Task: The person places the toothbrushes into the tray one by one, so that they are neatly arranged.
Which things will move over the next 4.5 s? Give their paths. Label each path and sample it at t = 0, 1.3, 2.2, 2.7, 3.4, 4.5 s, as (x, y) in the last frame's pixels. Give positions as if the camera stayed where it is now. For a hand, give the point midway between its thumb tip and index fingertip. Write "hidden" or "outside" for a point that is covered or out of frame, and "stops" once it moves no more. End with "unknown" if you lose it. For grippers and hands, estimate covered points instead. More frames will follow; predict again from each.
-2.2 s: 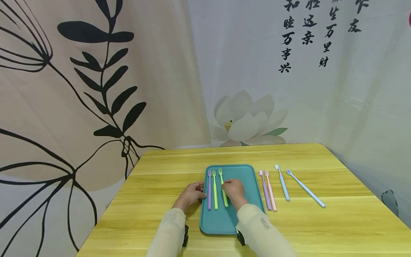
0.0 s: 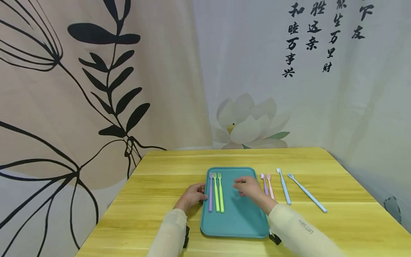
right hand: (230, 183) (283, 176) (298, 181) (300, 187) (300, 189) (302, 186)

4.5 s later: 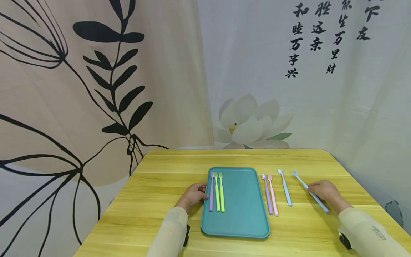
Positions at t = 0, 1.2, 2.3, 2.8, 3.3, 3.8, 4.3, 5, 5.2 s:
light blue toothbrush: (311, 191) (290, 183) (258, 188) (248, 188) (243, 189) (237, 189) (231, 189) stops
right hand: (304, 187) (285, 179) (252, 184) (243, 184) (238, 185) (233, 187) (226, 186) stops

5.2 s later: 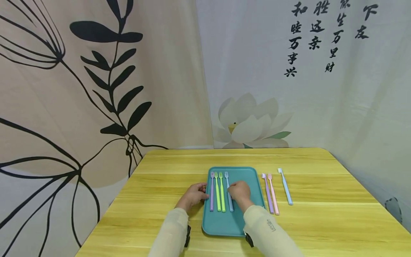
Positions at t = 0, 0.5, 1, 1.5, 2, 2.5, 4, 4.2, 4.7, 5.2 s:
light blue toothbrush: (286, 187) (286, 187) (286, 187) (286, 187) (286, 187) (286, 187) (285, 186) (285, 186) (286, 185) (273, 179)
right hand: (226, 189) (227, 186) (232, 181) (242, 177) (258, 170) (274, 169) (280, 186) (281, 186) (283, 185) (269, 179)

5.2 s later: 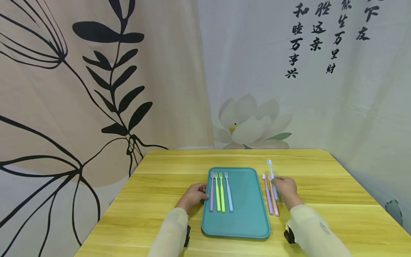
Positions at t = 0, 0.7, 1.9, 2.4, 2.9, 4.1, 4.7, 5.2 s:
light blue toothbrush: (273, 180) (251, 182) (240, 190) (238, 193) stops
right hand: (269, 180) (247, 181) (237, 190) (234, 192) (234, 194) (234, 188) (247, 181) (261, 179)

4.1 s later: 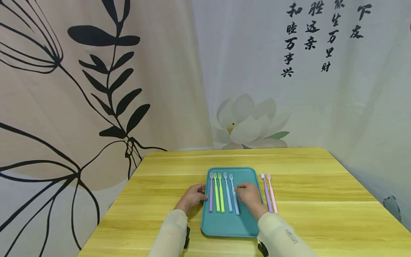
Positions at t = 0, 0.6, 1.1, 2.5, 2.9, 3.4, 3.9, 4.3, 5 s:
pink toothbrush: (272, 194) (272, 194) (272, 194) (271, 194) (273, 192) (270, 187) (256, 185) (245, 188) (242, 194)
right hand: (233, 188) (246, 181) (259, 178) (268, 194) (271, 191) (266, 186) (253, 184) (242, 186) (238, 192)

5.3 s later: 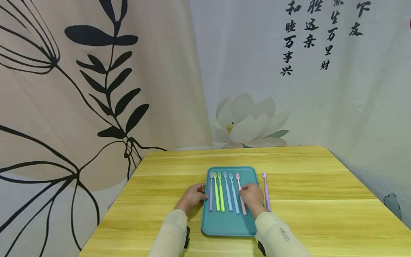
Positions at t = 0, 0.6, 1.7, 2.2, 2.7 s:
right hand: (238, 191) (245, 178) (264, 187) (262, 189) unknown

